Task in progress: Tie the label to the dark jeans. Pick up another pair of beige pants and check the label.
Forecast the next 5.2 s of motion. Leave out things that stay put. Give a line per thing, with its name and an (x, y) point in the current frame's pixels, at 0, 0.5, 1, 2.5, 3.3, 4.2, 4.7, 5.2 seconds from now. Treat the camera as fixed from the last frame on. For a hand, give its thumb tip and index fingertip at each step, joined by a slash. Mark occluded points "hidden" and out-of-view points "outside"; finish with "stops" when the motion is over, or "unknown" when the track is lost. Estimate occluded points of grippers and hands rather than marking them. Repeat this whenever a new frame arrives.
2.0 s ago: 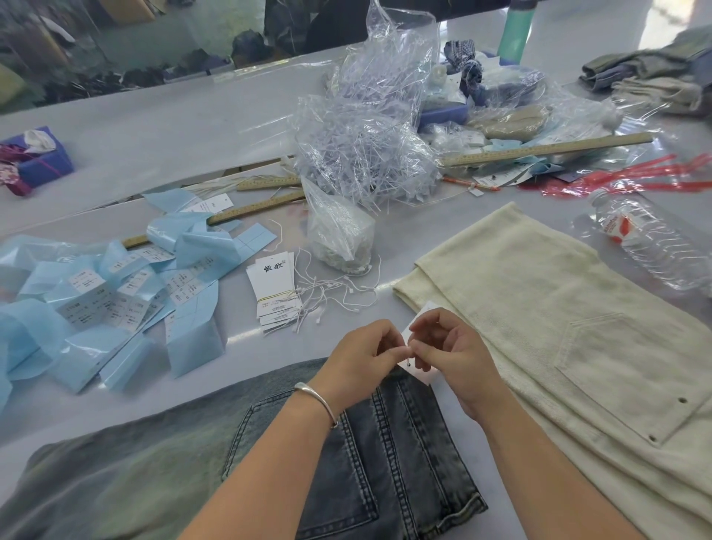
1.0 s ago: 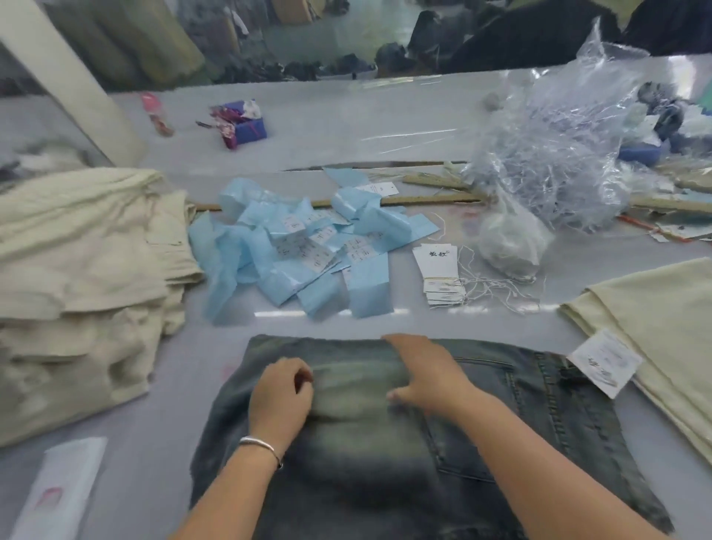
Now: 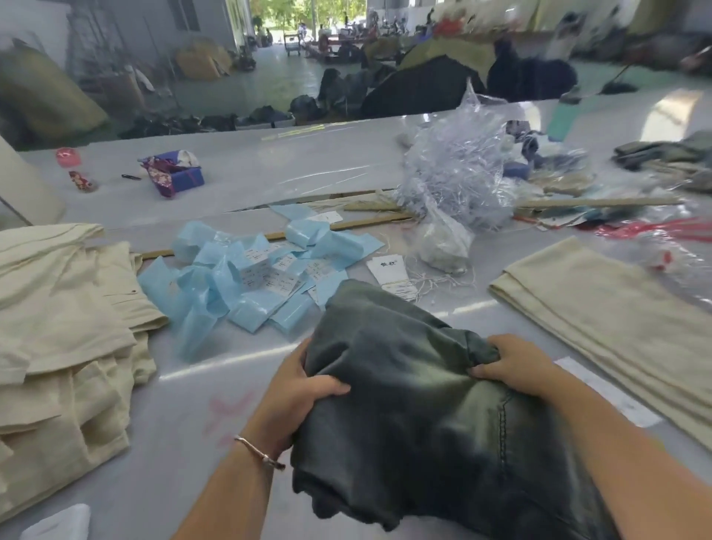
dark faded jeans: (434, 418) outside (679, 325) hidden hidden hidden hidden hidden
white paper hang tag: (610, 393) outside outside hidden hidden hidden hidden hidden
folded beige pants: (50, 295) hidden hidden outside outside outside outside (144, 343)
left hand: (348, 390)/(351, 341) (681, 176)/(678, 151) (607, 305)/(596, 293) outside outside outside outside outside
right hand: (467, 373)/(477, 367) outside (672, 336)/(670, 316) outside outside (33, 318)/(43, 318) (42, 317)/(46, 303) (206, 267)/(173, 251)

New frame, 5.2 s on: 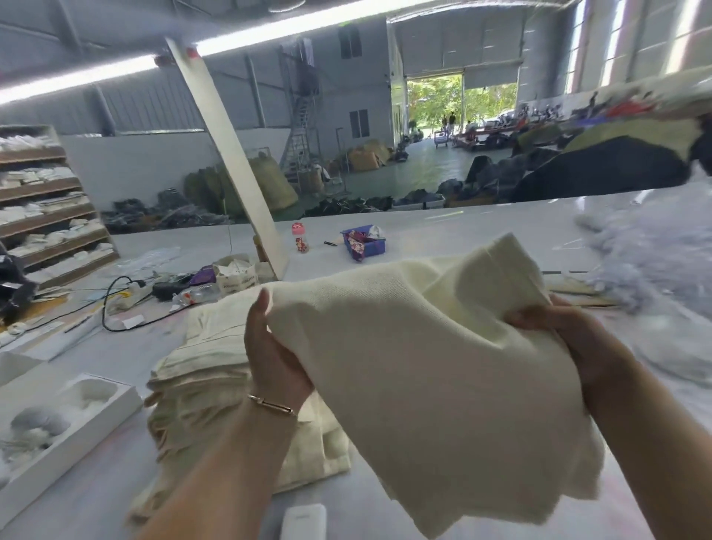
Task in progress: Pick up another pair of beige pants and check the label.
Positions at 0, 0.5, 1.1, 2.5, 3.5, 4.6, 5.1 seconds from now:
folded beige pants: (445, 379) (597, 434) (552, 504) (512, 521) outside outside outside
left hand: (271, 288)/(311, 285) (515, 349)/(552, 340) (591, 491)/(566, 461) outside outside outside (518, 416)/(530, 427)
right hand: (513, 326)/(489, 309) outside outside outside outside outside (562, 399)/(562, 384)

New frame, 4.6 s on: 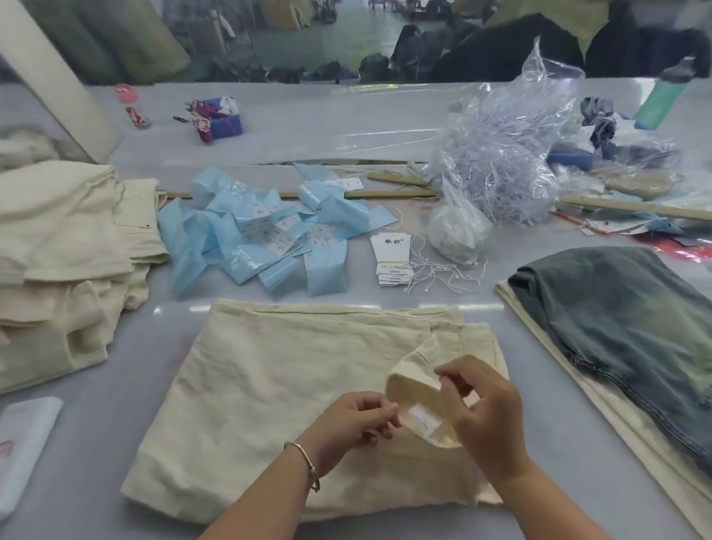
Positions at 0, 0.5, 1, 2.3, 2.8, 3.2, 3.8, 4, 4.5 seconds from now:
folded beige pants: (311, 401) (385, 404) stops
blue sticker backing sheet: (339, 223) (339, 223) (339, 223) (333, 224) (327, 237) (313, 232) (305, 246) (308, 248) (309, 250)
small printed size sticker: hidden hidden hidden (328, 216) (315, 225) (306, 215) (299, 229) (303, 231) (304, 234)
left hand: (401, 408)/(394, 422) (267, 302)/(269, 312) (281, 271)/(279, 275) (302, 245)/(309, 251) (297, 224)/(302, 222) (292, 218)/(295, 213) (285, 208)/(299, 214) (291, 220)/(297, 216) (291, 220)/(299, 220)
right hand: (447, 379)/(436, 379) (329, 285)/(337, 271) (326, 272)/(325, 265) (347, 191)/(337, 200) (357, 235)/(355, 233) (327, 208)/(319, 191) (306, 229)/(298, 218) (304, 226)/(299, 215) (303, 223)/(303, 219)

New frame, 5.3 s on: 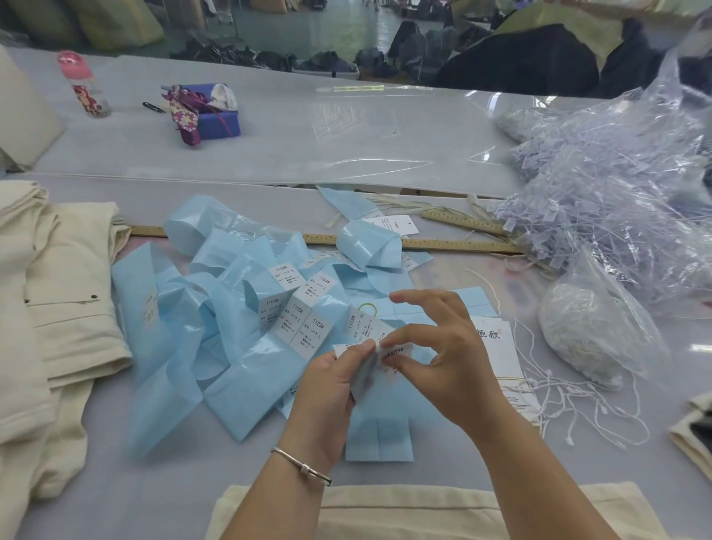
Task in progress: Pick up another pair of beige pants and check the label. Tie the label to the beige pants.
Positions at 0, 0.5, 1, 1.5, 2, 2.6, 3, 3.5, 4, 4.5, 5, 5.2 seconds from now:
blue sticker backing sheet: (389, 390) (396, 397) (393, 326) stops
small printed size sticker: (394, 356) (398, 366) (491, 413) (472, 420) (462, 403) (452, 398) (431, 333) (473, 401) outside hidden hidden hidden
white paper hang tag: (498, 351) (498, 351) (498, 351) (498, 351) (486, 346) (486, 343) (576, 291) outside hidden hidden hidden hidden
left hand: (373, 340)/(387, 335) (355, 332)/(362, 329) (451, 385)/(427, 401) (462, 414)/(462, 416) (451, 404)/(453, 400) (440, 401)/(440, 393) (444, 394)/(436, 344) outside/(477, 404) unknown
right hand: (384, 354)/(384, 343) (396, 382)/(404, 381) (500, 385)/(499, 389) (524, 361)/(538, 354) (464, 334)/(503, 324) (473, 333)/(493, 323) (592, 293)/(609, 292) outside/(615, 465) outside unknown

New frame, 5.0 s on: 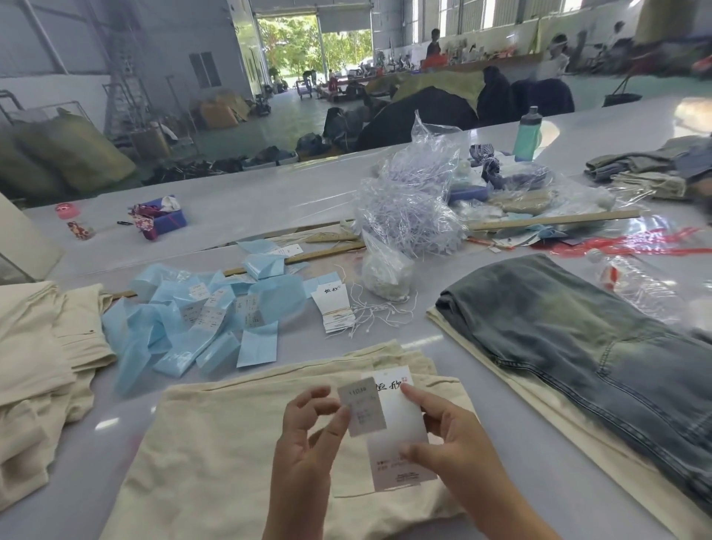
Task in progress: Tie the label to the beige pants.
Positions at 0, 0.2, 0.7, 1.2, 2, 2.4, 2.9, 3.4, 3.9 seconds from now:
small printed size sticker: (363, 406) (374, 414) (382, 401) (386, 395) (411, 420) (405, 422) (364, 399) (313, 351) (340, 345)
white paper hang tag: (398, 430) (395, 420) (382, 408) (384, 402) (414, 427) (404, 429) (360, 401) (310, 348) (341, 344)
left hand: (358, 416)/(347, 411) (381, 415)/(363, 418) (394, 416)/(371, 409) (404, 426)/(346, 351) (417, 455)/(396, 385) (408, 412)/(411, 409) (362, 372)/(367, 381) (313, 344)/(314, 339) (339, 336)/(348, 339)
right hand: (399, 456)/(399, 387) (396, 450)/(400, 378) (387, 443)/(389, 373) (385, 435)/(392, 371) (411, 399)/(423, 356) (410, 392)/(424, 354) (381, 361)/(379, 349) (371, 323)/(362, 319) (356, 305)/(357, 305)

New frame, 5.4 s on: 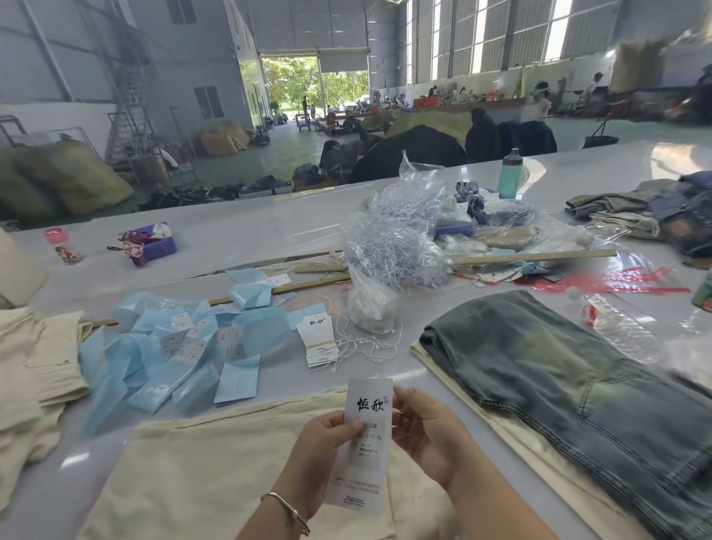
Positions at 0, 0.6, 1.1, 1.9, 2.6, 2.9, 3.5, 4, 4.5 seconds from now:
folded beige pants: (267, 468) (267, 468) (267, 468) (267, 468) (282, 466) (283, 469) (284, 461) (290, 452) (296, 439)
small printed size sticker: (366, 441) (359, 454) (369, 458) hidden hidden hidden hidden hidden hidden
white paper hang tag: (362, 443) (354, 460) (363, 465) (427, 446) (497, 381) (518, 361) (509, 378) stops
white tag string: (395, 407) (378, 393) (380, 399) (408, 380) (448, 317) (453, 389) (439, 400) (438, 406) (425, 409)
left hand: (367, 428)/(376, 425) (362, 415)/(364, 401) (368, 402)/(382, 403) (402, 385)/(409, 374) (415, 409)/(413, 399) (426, 419)/(421, 416) (404, 406)/(412, 398) (415, 409)/(417, 411) (403, 402)/(412, 398)
right hand: (387, 392)/(391, 397) (383, 393)/(384, 392) (387, 400)/(389, 409) (416, 383)/(411, 360) (451, 318)/(451, 317) (425, 396)/(425, 397) (419, 422)/(422, 423) (418, 419)/(420, 419) (430, 414)/(432, 407)

